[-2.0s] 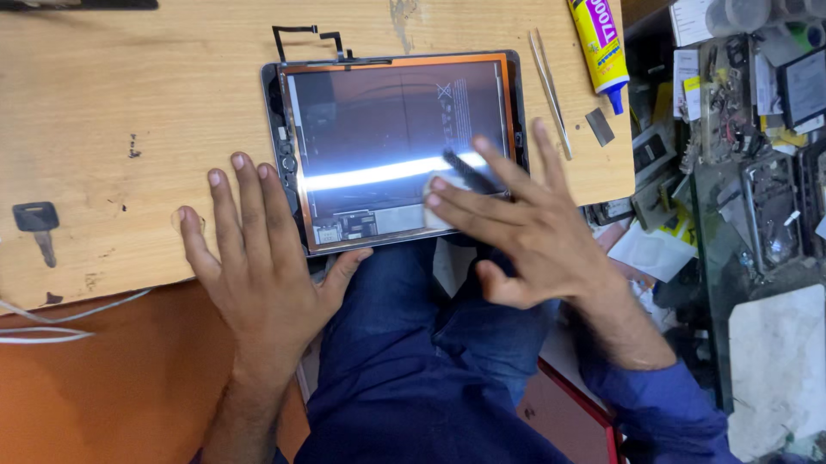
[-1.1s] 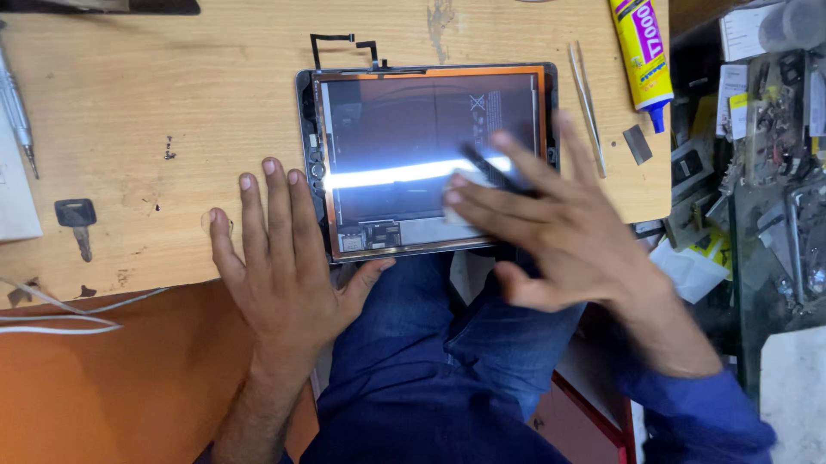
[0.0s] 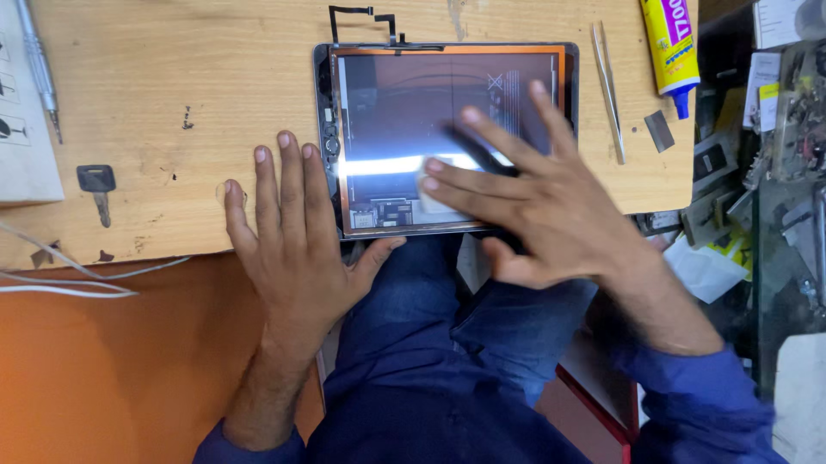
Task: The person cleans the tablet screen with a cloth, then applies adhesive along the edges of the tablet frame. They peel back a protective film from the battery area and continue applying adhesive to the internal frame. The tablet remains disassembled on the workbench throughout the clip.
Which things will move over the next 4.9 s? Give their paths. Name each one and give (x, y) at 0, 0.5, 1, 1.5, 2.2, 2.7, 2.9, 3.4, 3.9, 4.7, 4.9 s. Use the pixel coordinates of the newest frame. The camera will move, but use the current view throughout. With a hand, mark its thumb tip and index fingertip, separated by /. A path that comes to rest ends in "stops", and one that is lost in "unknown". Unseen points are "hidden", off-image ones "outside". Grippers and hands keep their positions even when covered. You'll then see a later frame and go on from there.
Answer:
small white cleaning cloth: (436, 189) (518, 145) (512, 181) (539, 152) (528, 163) (528, 135) (521, 189) (479, 95) (404, 140) (365, 207) (383, 218)
right hand: (488, 245)/(445, 192) (549, 200)/(513, 150) (549, 239)/(507, 172) (572, 214)/(528, 146) (581, 184)/(526, 157) (581, 184)/(534, 145) (568, 233)/(517, 183) (493, 179)/(467, 98) (432, 199)/(398, 141) (420, 267)/(385, 210) (433, 272)/(394, 222)

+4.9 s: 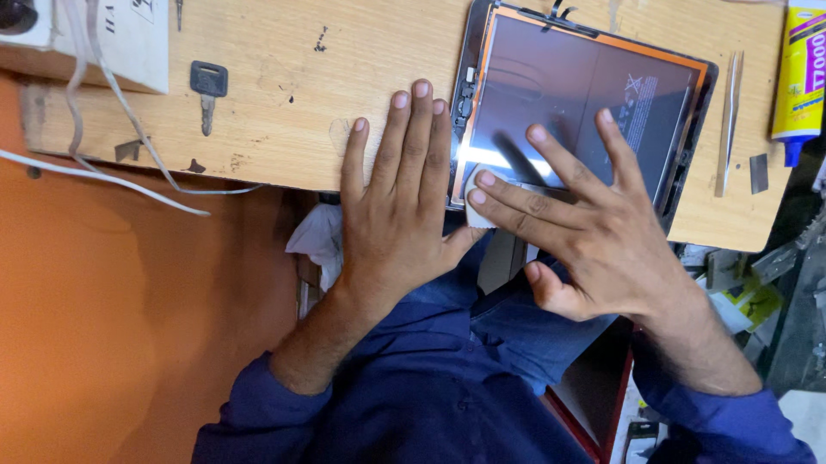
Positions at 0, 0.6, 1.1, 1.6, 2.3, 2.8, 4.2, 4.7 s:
small white cleaning cloth: (480, 198) (640, 225) (672, 162) (695, 86) (671, 91) (580, 52) (482, 151) (552, 198)
left hand: (486, 214)/(440, 106) (499, 212)/(425, 109) (498, 212)/(428, 108) (498, 211)/(430, 106) (500, 224)/(436, 109) stops
right hand: (527, 263)/(486, 206) (685, 274)/(635, 228) (710, 206)/(662, 154) (729, 135)/(683, 77) (699, 138)/(663, 76) (587, 123)/(570, 58) (490, 228)/(470, 165) (572, 261)/(544, 210)

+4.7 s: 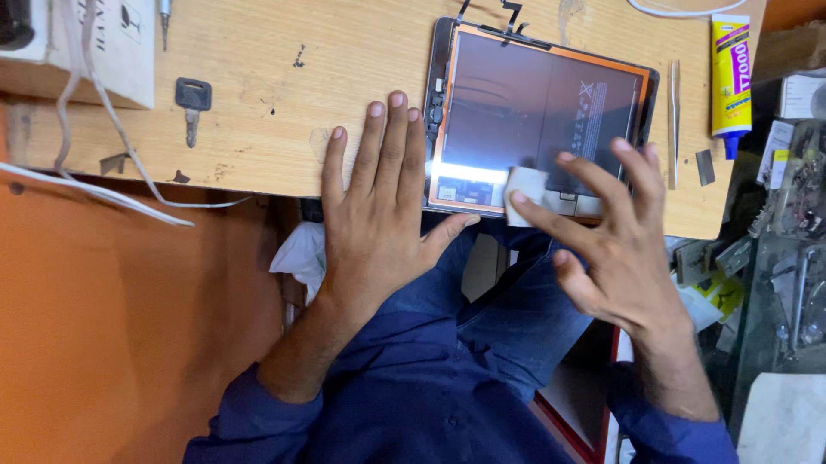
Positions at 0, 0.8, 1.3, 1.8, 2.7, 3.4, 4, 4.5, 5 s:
small white cleaning cloth: (525, 195) (627, 209) (614, 192) (593, 164) (554, 135) (579, 133) (488, 122) (492, 100) (514, 57)
left hand: (476, 222)/(411, 113) (480, 221)/(411, 119) (478, 213)/(413, 115) (479, 211)/(410, 113) (482, 208)/(421, 110) (470, 202)/(414, 109) (448, 194)/(419, 106) (477, 199)/(425, 99) (483, 194)/(422, 90)
right hand: (549, 252)/(520, 207) (625, 249)/(612, 201) (604, 230)/(596, 183) (595, 206)/(582, 157) (559, 186)/(549, 136) (540, 182)/(580, 120) (451, 182)/(498, 103) (492, 163)/(484, 109) (512, 118)/(508, 68)

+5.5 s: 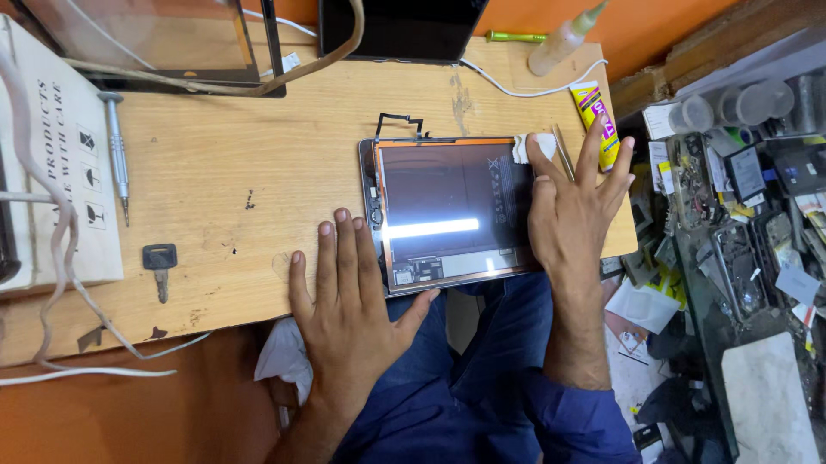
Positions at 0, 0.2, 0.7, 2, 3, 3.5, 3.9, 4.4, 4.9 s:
small white cleaning cloth: (533, 147) (541, 178) (444, 269) (548, 270) (566, 334) hidden hidden hidden (612, 199)
left hand: (437, 288)/(359, 222) (437, 290)/(362, 225) (427, 290)/(351, 225) (429, 298)/(357, 234) (334, 271)/(301, 248) (338, 249)/(308, 228) (318, 293)/(287, 274) (251, 328)/(233, 309) (335, 250)/(313, 223)
right hand: (547, 179)/(530, 145) (551, 217)/(535, 178) (455, 324)/(435, 271) (552, 306)/(550, 266) (570, 330)/(562, 328) (559, 320)/(550, 319) (575, 311)/(565, 309) (580, 315)/(568, 313) (630, 214)/(623, 205)

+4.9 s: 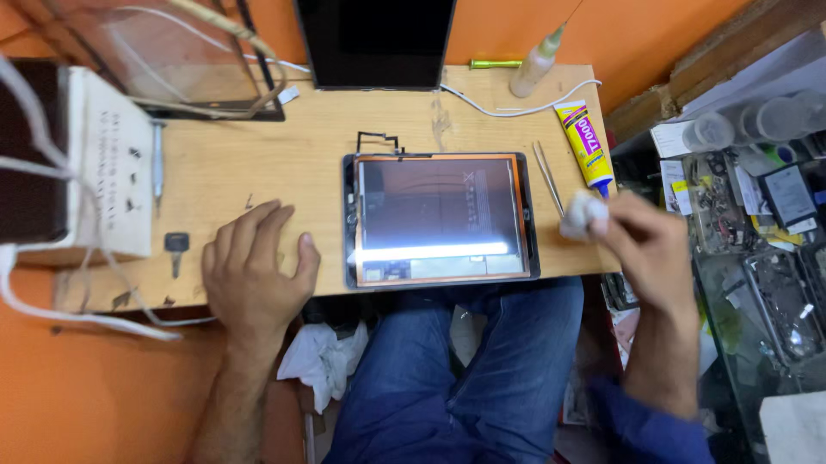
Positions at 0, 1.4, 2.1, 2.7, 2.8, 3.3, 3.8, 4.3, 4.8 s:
small white cleaning cloth: (583, 215) (534, 110) stops
black-framed touchscreen glass: (439, 218) (439, 218) (445, 233) (455, 223) (454, 220) (433, 215) (306, 223) (250, 224) (219, 237)
left hand: (305, 234)/(287, 208) (319, 297)/(347, 282) (325, 300)/(350, 281) (310, 292)/(348, 279) (310, 293)/(347, 280) (312, 320)/(341, 307) (294, 361)/(307, 332) (289, 336)/(293, 316) (282, 322)/(285, 307)
right hand: (597, 227)/(593, 220) (576, 318)/(550, 288) (594, 319)/(554, 287) (584, 285)/(568, 274) (579, 282)/(565, 251) (564, 251)/(548, 217) (424, 157)/(394, 146) (312, 117)/(286, 119) (310, 95)/(297, 98)

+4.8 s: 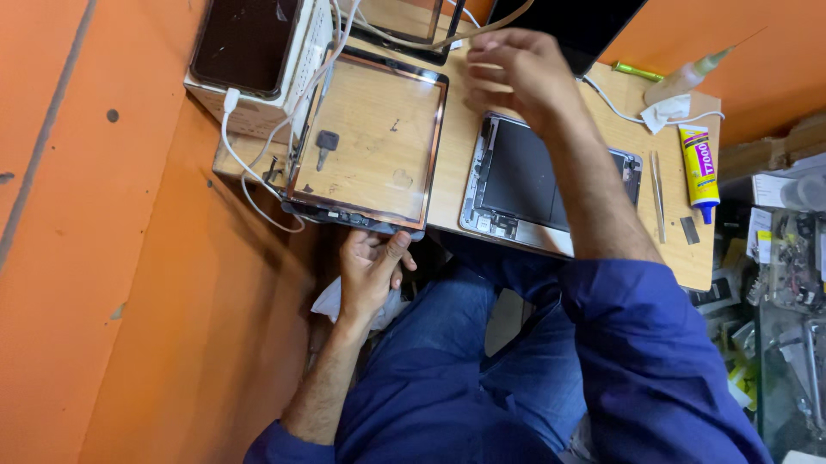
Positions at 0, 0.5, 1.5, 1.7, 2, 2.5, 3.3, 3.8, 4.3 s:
LCD panel with black front and silver back: (581, 24) (581, 24) (689, 56) (696, 236) (585, 323) (590, 381) (397, 189) (373, 168) (365, 171)
left hand: (404, 235)/(402, 224) (403, 234)/(399, 224) (506, 280)/(513, 256) (501, 328)/(513, 277) (460, 398)/(488, 320) (412, 310)/(480, 278) (401, 257)/(488, 228) (397, 227)/(489, 278) (375, 228)/(429, 276)

